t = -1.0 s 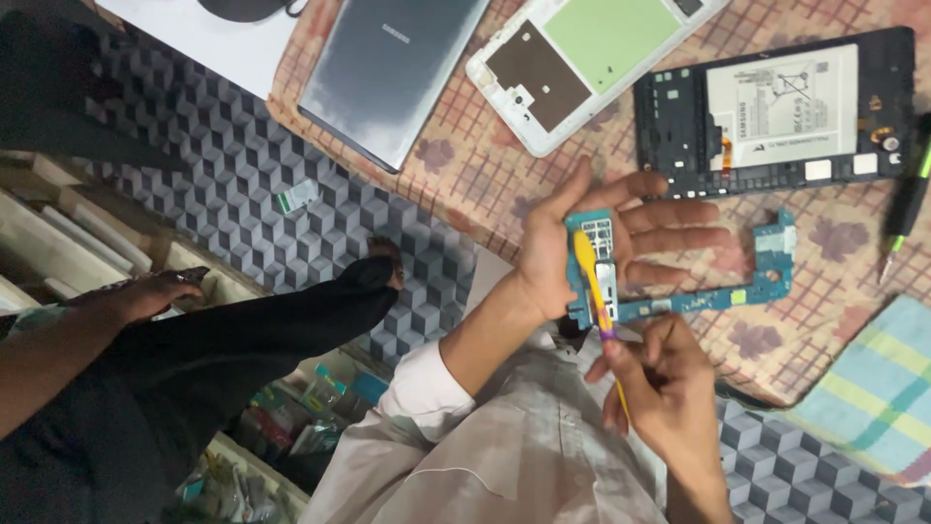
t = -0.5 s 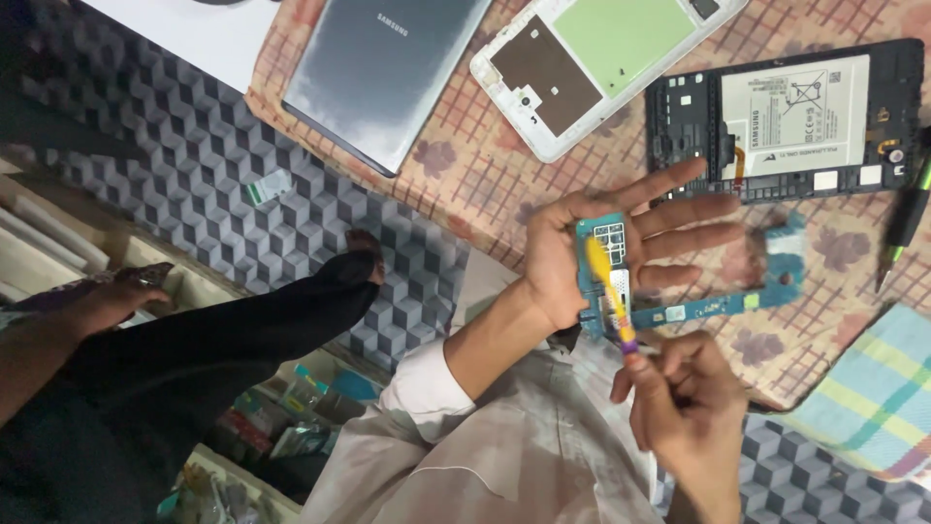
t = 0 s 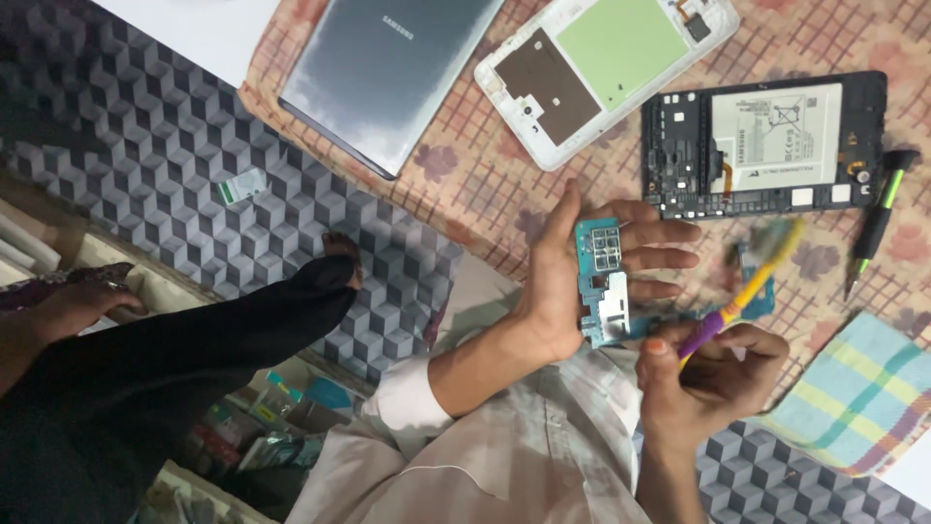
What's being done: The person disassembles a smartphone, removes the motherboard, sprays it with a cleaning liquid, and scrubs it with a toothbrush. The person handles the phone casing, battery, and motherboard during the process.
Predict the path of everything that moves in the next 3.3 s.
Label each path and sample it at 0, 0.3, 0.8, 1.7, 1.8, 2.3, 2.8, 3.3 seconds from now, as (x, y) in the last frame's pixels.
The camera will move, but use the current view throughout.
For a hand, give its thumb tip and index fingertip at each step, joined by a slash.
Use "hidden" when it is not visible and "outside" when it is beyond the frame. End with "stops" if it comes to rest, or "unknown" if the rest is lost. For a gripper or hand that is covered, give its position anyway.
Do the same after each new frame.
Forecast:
teal U-shaped motherboard: (611, 301) (614, 296) (601, 288) (601, 277) (607, 275) (603, 279) (601, 280) (608, 274)
yellow and purple toothbrush: (726, 313) (715, 299) (686, 318) (643, 275) (616, 318) (600, 336) (601, 306) (608, 332)
left hand: (566, 186)/(645, 221) (578, 195)/(665, 213) (599, 206)/(677, 212) (582, 184)/(636, 190) (585, 182)/(630, 200) (580, 186)/(619, 204) (581, 188)/(622, 206) (586, 181)/(635, 194)
right hand: (658, 336)/(715, 342) (689, 330)/(707, 325) (694, 334)/(705, 314) (657, 330)/(665, 315) (635, 353)/(645, 333) (605, 359)/(615, 337) (602, 354)/(610, 334) (609, 362)/(639, 337)

